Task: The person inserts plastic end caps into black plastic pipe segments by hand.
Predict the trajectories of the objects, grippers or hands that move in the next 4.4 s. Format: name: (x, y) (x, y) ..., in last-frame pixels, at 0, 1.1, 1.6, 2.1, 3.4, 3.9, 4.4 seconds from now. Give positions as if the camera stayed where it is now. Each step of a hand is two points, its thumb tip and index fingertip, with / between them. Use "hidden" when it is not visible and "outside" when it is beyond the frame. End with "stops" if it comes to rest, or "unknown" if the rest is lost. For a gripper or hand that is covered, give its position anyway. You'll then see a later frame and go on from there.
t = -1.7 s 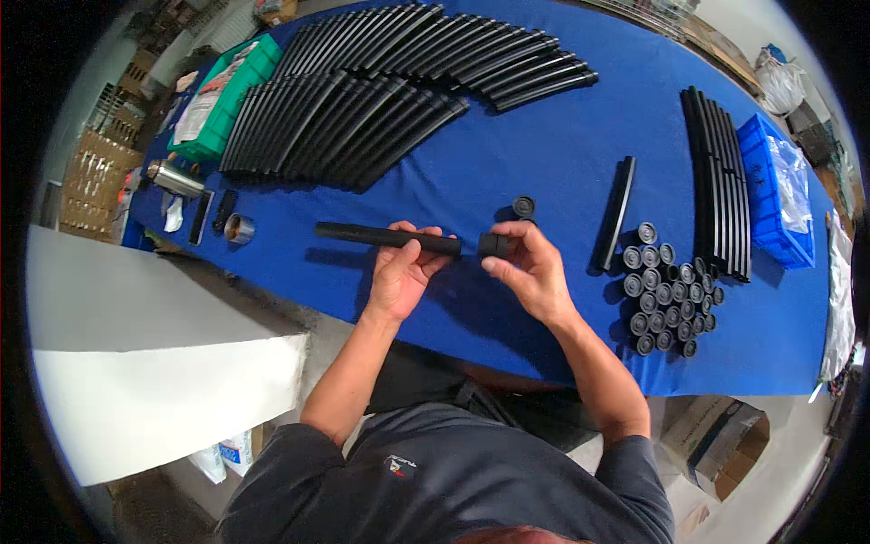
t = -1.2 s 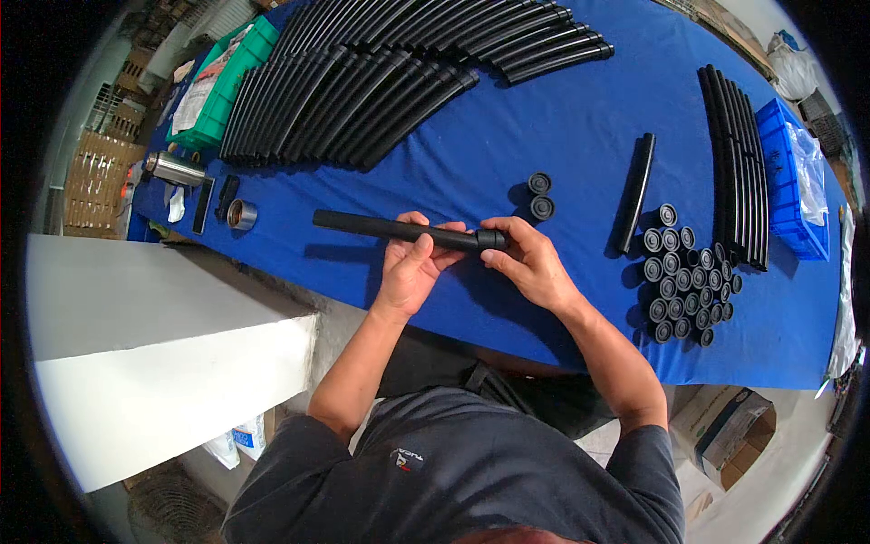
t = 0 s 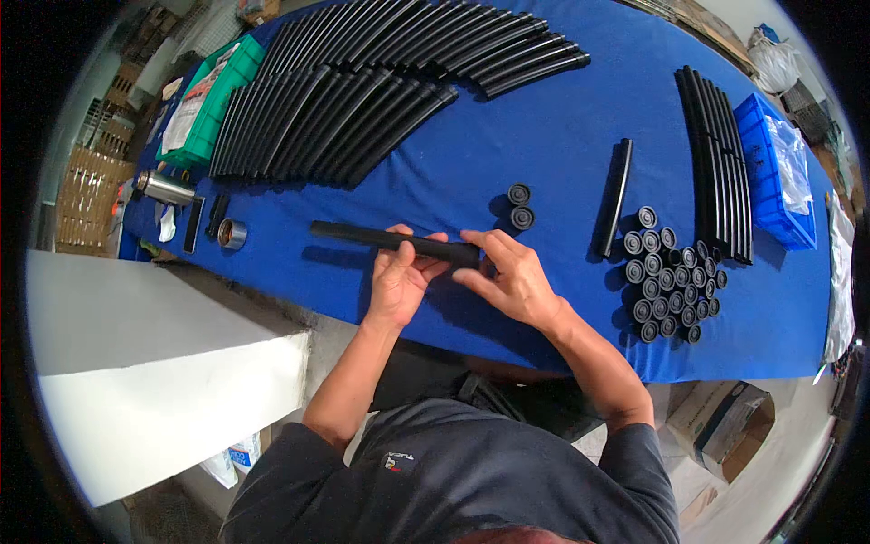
black plastic pipe segment: (387, 239) (392, 237) (403, 226) (448, 205) (438, 208) (442, 215) (449, 223)
black plastic end cap: (469, 256) (473, 254) (493, 238) (525, 225) (510, 225) (523, 228) (535, 241)
left hand: (406, 244)/(408, 230) (413, 240)/(417, 229) (436, 232)/(430, 213) (450, 209)/(452, 191) (434, 207)/(440, 191) (448, 222)/(446, 204) (461, 234)/(456, 213)
right hand: (466, 273)/(473, 232) (568, 146)/(592, 139) (484, 261)/(480, 224) (504, 231)/(508, 210) (496, 236)/(501, 212) (501, 234)/(505, 214) (511, 246)/(519, 225)

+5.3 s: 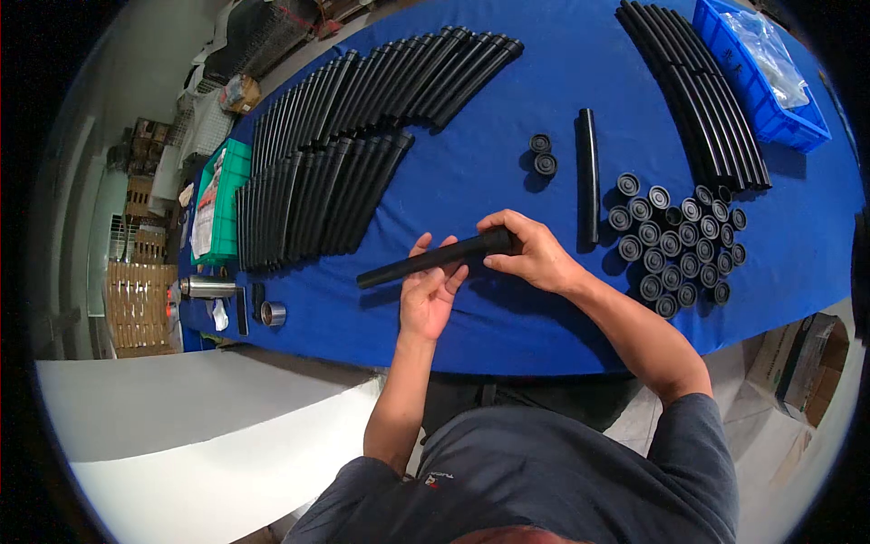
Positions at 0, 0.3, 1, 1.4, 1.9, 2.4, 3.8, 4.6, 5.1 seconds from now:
black plastic end cap: (499, 241) (499, 248) (495, 254) (490, 259) stops
left hand: (429, 267)/(429, 239) (428, 270)/(426, 253) (421, 271)/(422, 252) (411, 268)/(412, 244) (407, 269)/(410, 248) (409, 268)/(409, 247) (407, 264)/(413, 248) (410, 270)/(410, 255) (413, 269)/(413, 252)
right hand: (487, 260)/(482, 233) (485, 265)/(482, 238) (478, 270)/(476, 244) (475, 276)/(475, 253) (471, 276)/(469, 254) (472, 275)/(471, 250) (474, 279)/(469, 249) (478, 287)/(472, 256) (478, 278)/(472, 253)

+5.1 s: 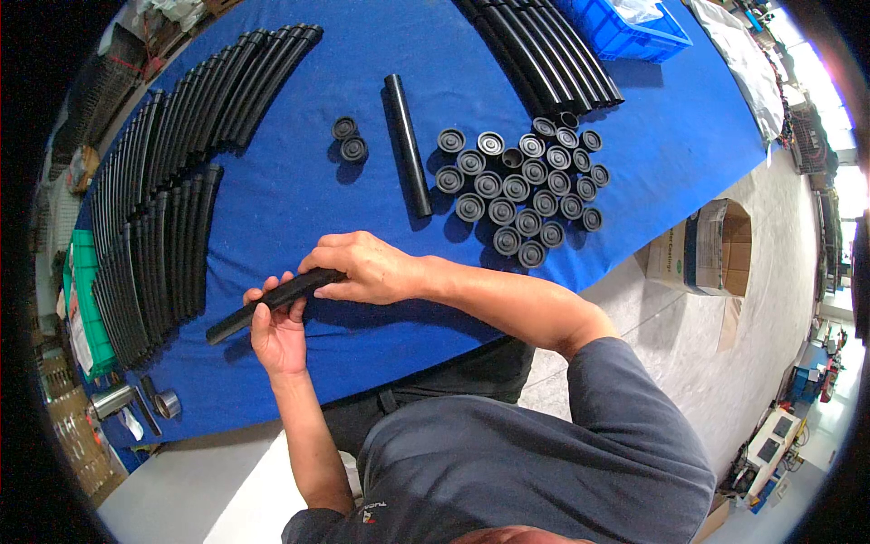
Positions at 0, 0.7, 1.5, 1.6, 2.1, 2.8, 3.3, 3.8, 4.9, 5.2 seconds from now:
black plastic end cap: (329, 276) (344, 269) (353, 264) (348, 271) (349, 270) (356, 259) stops
left hand: (260, 309)/(254, 291) (275, 305)/(270, 287) (288, 300)/(275, 280) (286, 299)/(273, 280) (286, 302)/(275, 284) (284, 298)/(272, 282) (288, 295)/(278, 281) (281, 300)/(272, 282) stops
right hand: (321, 295)/(306, 271) (333, 288)/(319, 263) (336, 292)/(321, 262) (331, 293)/(315, 262) (332, 292)/(319, 270) (341, 283)/(328, 258) (334, 286)/(321, 260) (334, 286)/(321, 262) (337, 291)/(324, 263) (336, 297)/(319, 261)

